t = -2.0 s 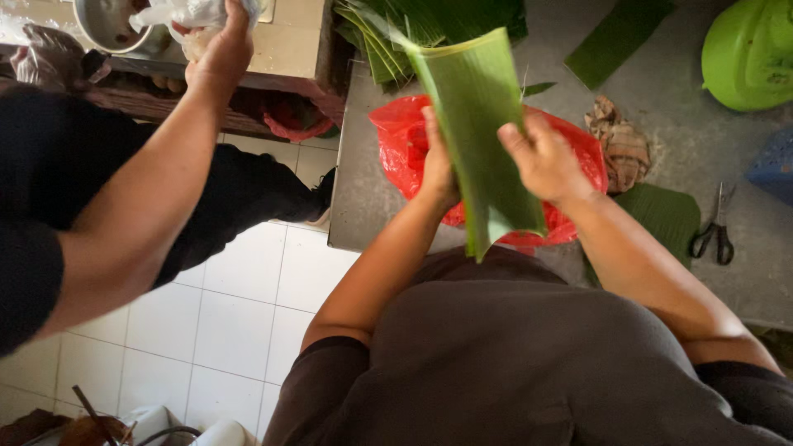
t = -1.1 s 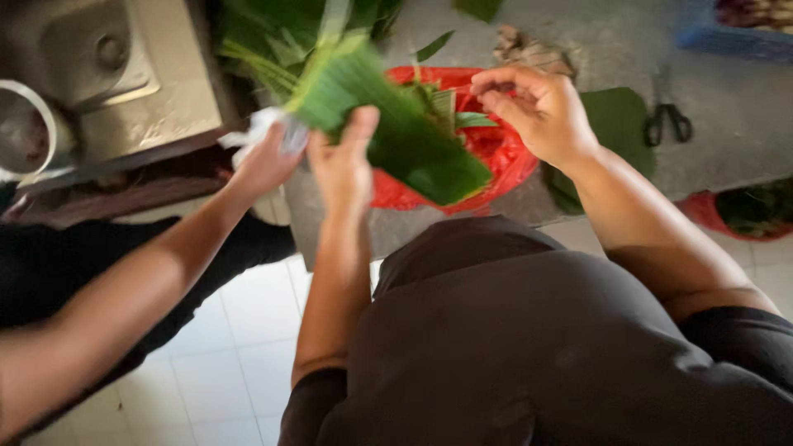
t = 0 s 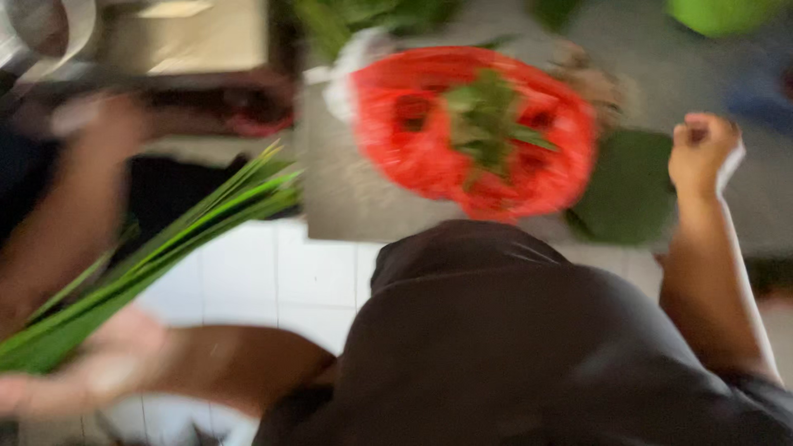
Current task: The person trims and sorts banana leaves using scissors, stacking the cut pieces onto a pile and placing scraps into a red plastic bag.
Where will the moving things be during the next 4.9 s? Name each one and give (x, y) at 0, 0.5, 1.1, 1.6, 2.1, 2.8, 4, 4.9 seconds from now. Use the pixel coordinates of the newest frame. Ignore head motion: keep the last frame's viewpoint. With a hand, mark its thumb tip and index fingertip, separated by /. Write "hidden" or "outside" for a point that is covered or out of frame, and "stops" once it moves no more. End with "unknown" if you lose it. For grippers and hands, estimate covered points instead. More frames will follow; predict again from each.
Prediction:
folded stack of banana leaves: (136, 273) (346, 170) (387, 170) (404, 179) (404, 191) (421, 199) (428, 206) (426, 212)
black-handled scissors: (691, 153) (694, 152) (704, 119) (516, 173) (507, 174) (496, 177) stops
left hand: (19, 288)/outside (352, 157)/(346, 136) (403, 145)/(403, 113) (428, 161)/(428, 122) (431, 173)/(428, 143) (451, 175)/(454, 147) (457, 183)/(458, 171) (460, 190)/(461, 172)
right hand: (657, 136)/(672, 122) (669, 166)/(705, 166) (687, 148)/(686, 146) (539, 217)/(532, 175) (532, 206)/(532, 175) (509, 194)/(515, 185) (497, 198)/(506, 192) (499, 196)/(499, 183)

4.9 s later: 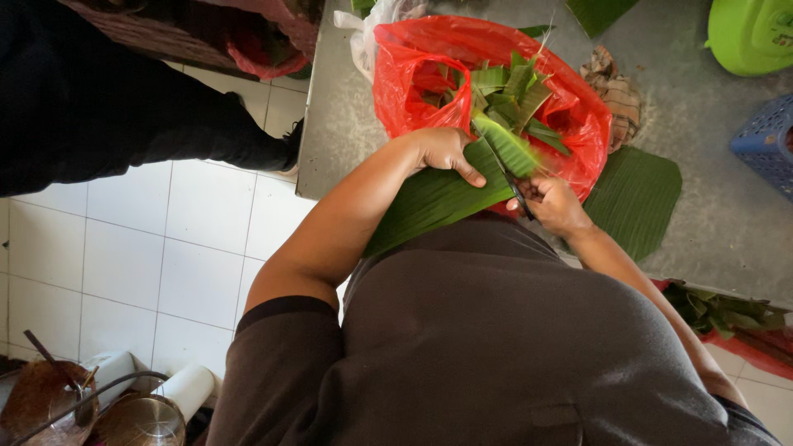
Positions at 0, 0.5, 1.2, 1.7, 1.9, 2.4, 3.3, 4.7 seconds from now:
folded stack of banana leaves: (436, 198) (478, 122) (528, 81) (506, 91) (512, 101) (501, 113) (464, 163) (509, 126)
black-handled scissors: (512, 182) (590, 111) (612, 122) (624, 134) (607, 156) (586, 155) (526, 167) (556, 136)
left hand: (478, 185)/(481, 168) (521, 171)/(534, 162) (494, 53)/(520, 49) (493, 87)/(505, 54) (499, 105)/(518, 69) (503, 121)/(504, 98) (489, 160)/(499, 135) (534, 88)/(530, 71)
right hand: (509, 203)/(511, 190) (591, 150)/(524, 134) (533, 152)/(556, 120) (609, 174)/(613, 138) (601, 209)/(609, 150) (600, 188)/(606, 182) (519, 203)/(538, 190) (537, 183)/(564, 171)

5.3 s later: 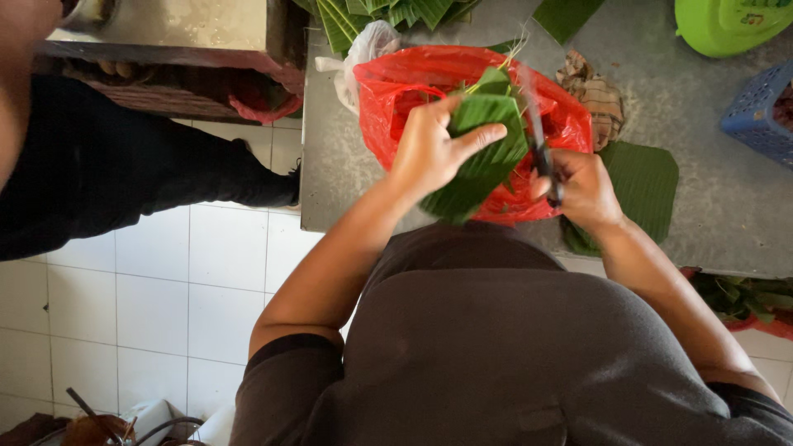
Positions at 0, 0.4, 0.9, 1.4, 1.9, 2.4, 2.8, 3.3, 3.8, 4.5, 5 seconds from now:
folded stack of banana leaves: (477, 155) (509, 133) (471, 143) (468, 148) (466, 167) (456, 167) (442, 128) (641, 145) (628, 204) stops
black-handled scissors: (540, 146) (594, 107) (572, 133) (535, 157) (518, 162) (506, 154) (551, 156) (774, 169) (581, 251) (709, 225) (720, 198)
left hand: (504, 135)/(499, 117) (506, 189)/(522, 176) (476, 113)/(472, 89) (479, 119)/(476, 96) (485, 142)/(482, 120) (468, 128)/(467, 116) (440, 89)/(461, 69) (371, 110)/(419, 74) (373, 115)/(409, 84) (315, 91)/(342, 59) (381, 16)/(372, 9)
right hand: (529, 184)/(535, 182) (535, 151)/(543, 117) (532, 185)/(549, 181) (529, 197)/(558, 180) (507, 192)/(528, 185) (505, 182)/(510, 191) (531, 207)/(496, 153) (705, 156)/(712, 147) (597, 256)/(603, 242) (692, 235)/(726, 225) (685, 215)/(717, 218)

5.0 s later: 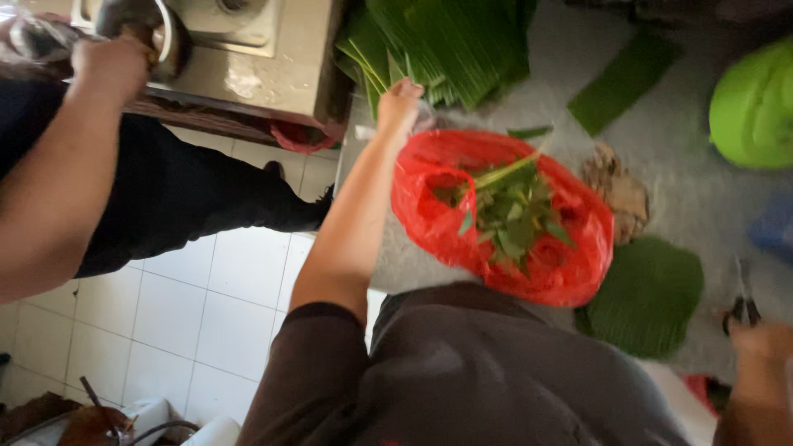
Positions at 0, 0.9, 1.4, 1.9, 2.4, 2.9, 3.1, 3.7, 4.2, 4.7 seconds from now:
black-handled scissors: (743, 304) (714, 299) (728, 303) (714, 290) (694, 294) stops
stack of banana leaf sheets: (452, 43) (461, 22) (441, 27) (409, 94) (459, 145) (520, 138) (472, 172) (393, 94) (359, 100) (384, 151)
single banana leaf sheet: hidden hidden hidden hidden hidden hidden hidden (528, 29) outside (449, 112)
left hand: (419, 84)/(411, 75) (468, 61)/(428, 53) (447, 51)/(433, 48) (397, 118)/(418, 106) (444, 174)/(457, 145) (430, 197)/(456, 160) (382, 186)/(440, 154) (309, 169)/(356, 128) (292, 173)/(329, 130) (365, 189)/(419, 152)
right hand: (705, 313)/(740, 323) (687, 305)/(700, 304) (687, 304)/(719, 311) (689, 295)/(699, 297) (583, 273)/(559, 241) (539, 217)/(526, 206) (473, 254)/(456, 224) (513, 102)/(525, 64) (576, 45)/(572, 41) (503, 175)/(510, 155)

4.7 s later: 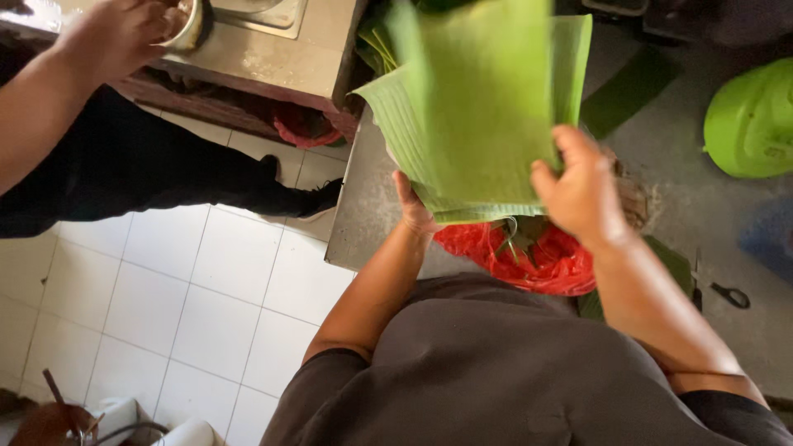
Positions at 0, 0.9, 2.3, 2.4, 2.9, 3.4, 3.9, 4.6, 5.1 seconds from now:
stack of banana leaf sheets: (415, 136) (442, 136) (536, 163) (550, 165) (570, 136) (542, 171) (521, 177) (516, 140) (469, 144)
single banana leaf sheet: (483, 99) (674, 130) hidden hidden hidden hidden hidden hidden hidden
left hand: (392, 174)/(444, 143) (414, 183)/(435, 162) (518, 206)/(514, 162) (518, 203)/(528, 169) (524, 170)/(524, 144) (515, 165)/(523, 140) (504, 151)/(541, 140) (488, 146)/(484, 114) (473, 155)/(472, 131)
right hand: (536, 161)/(543, 142) (733, 135)/(737, 161) (541, 193)/(537, 177) (541, 191)/(540, 175) (578, 179)/(572, 161) (601, 183)/(613, 153) (561, 214)/(592, 153) (685, 172)/(620, 151) (652, 228)/(673, 215)

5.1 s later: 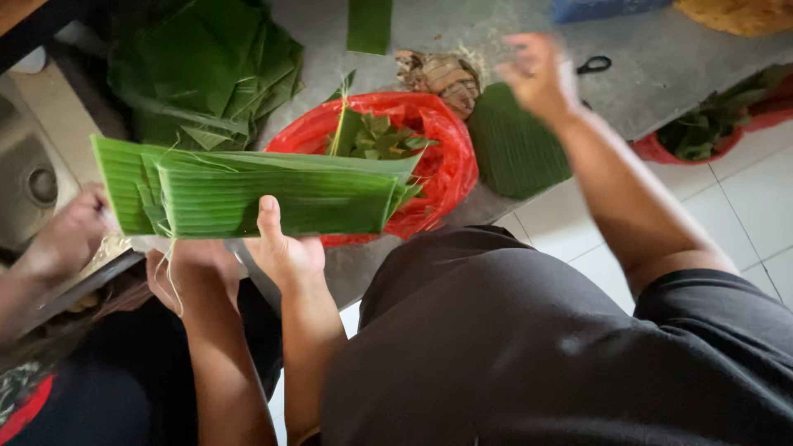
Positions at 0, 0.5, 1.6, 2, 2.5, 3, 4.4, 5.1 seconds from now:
black-handled scissors: (585, 68) (586, 56) (428, 88) (379, 106) (416, 178) (434, 205) (406, 130) (377, 125)
stack of banana leaf sheets: (260, 192) (312, 157) (338, 190) (342, 134) (318, 170) (343, 176) (309, 165) (333, 149)
left hand: (269, 201)/(256, 176) (271, 221)/(261, 215) (361, 213)/(368, 201) (305, 182)/(269, 163) (340, 189)/(329, 179) (365, 189)/(357, 182) (354, 191)/(336, 179) (302, 148)/(302, 124)
right hand: (505, 70)/(511, 43) (573, 93)/(594, 56) (463, 143)/(426, 132) (368, 153)/(362, 99) (432, 196)/(448, 199) (433, 210)/(451, 219) (411, 122)/(417, 148) (373, 168)/(372, 125)

